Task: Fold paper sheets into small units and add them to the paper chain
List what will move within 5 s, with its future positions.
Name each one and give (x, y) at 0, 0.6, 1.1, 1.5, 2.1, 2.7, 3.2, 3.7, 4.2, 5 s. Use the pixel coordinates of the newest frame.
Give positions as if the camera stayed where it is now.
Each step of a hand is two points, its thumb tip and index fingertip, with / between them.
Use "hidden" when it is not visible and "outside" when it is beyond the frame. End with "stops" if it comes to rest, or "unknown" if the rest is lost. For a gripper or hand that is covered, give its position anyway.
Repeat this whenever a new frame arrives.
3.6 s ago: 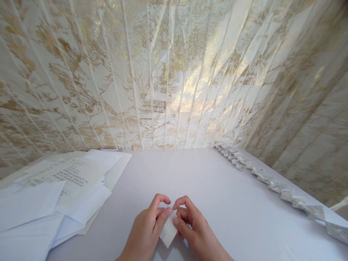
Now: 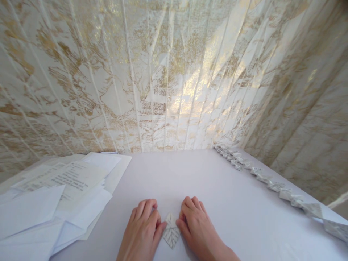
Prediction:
small folded printed paper: (171, 231) (170, 232) (171, 231) (172, 232) (175, 222) (171, 225) (170, 221) stops
left hand: (161, 221)/(159, 228) (160, 220)/(163, 219) (160, 220)/(170, 207) (160, 225)/(173, 216) (164, 226)/(169, 221) (157, 226)/(164, 231) (162, 225)/(160, 233) (159, 219)/(159, 227) (167, 224)/(170, 229) (160, 225)/(169, 223)
right hand: (183, 219)/(181, 224) (175, 220)/(176, 215) (187, 223)/(178, 214) (185, 225)/(177, 216) (183, 219)/(180, 226) (185, 224)/(181, 232) (182, 224)/(181, 230) (180, 219)/(182, 225) (181, 219)/(180, 225) (184, 224)/(177, 220)

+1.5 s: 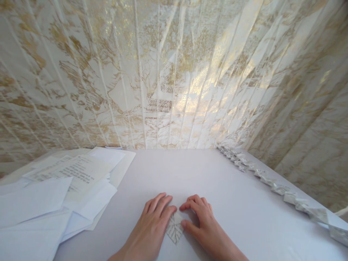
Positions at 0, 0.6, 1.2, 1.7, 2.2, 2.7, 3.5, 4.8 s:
small folded printed paper: (175, 228) (179, 219) (175, 221) (173, 217) (173, 216) (175, 217) (173, 219) (170, 214)
left hand: (163, 221)/(176, 212) (167, 222)/(172, 218) (161, 222)/(167, 226) (165, 220)/(163, 228) (163, 215)/(163, 223) (170, 220)/(173, 225) (163, 220)/(172, 220) (168, 218)/(173, 205)
right hand: (188, 223)/(180, 213) (187, 216)/(183, 223) (188, 221)/(184, 229) (185, 221)/(184, 227) (183, 216)/(185, 222) (184, 217)/(183, 222) (187, 221)/(180, 217) (177, 224)/(171, 216)

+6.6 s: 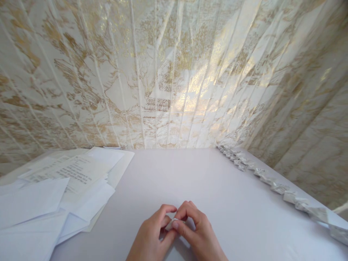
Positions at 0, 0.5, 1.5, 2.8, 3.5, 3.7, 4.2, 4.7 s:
left hand: (177, 225)/(176, 217) (177, 228)/(172, 243) (167, 224)/(171, 220) (164, 219)/(166, 227) (165, 214)/(165, 222) (164, 215)/(165, 220) (161, 217)/(168, 214) (162, 216)/(171, 215)
right hand: (173, 220)/(177, 228) (174, 218)/(178, 230) (188, 221)/(176, 215) (177, 220)/(175, 226) (180, 213)/(180, 218) (180, 214)/(179, 216) (183, 214)/(178, 216) (187, 218)/(178, 207)

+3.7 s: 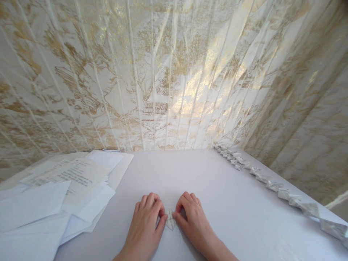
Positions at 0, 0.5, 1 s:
left hand: (163, 214)/(164, 219) (160, 216)/(167, 213) (161, 216)/(170, 214)
right hand: (178, 213)/(178, 215) (182, 213)/(176, 215) (185, 216)/(176, 206)

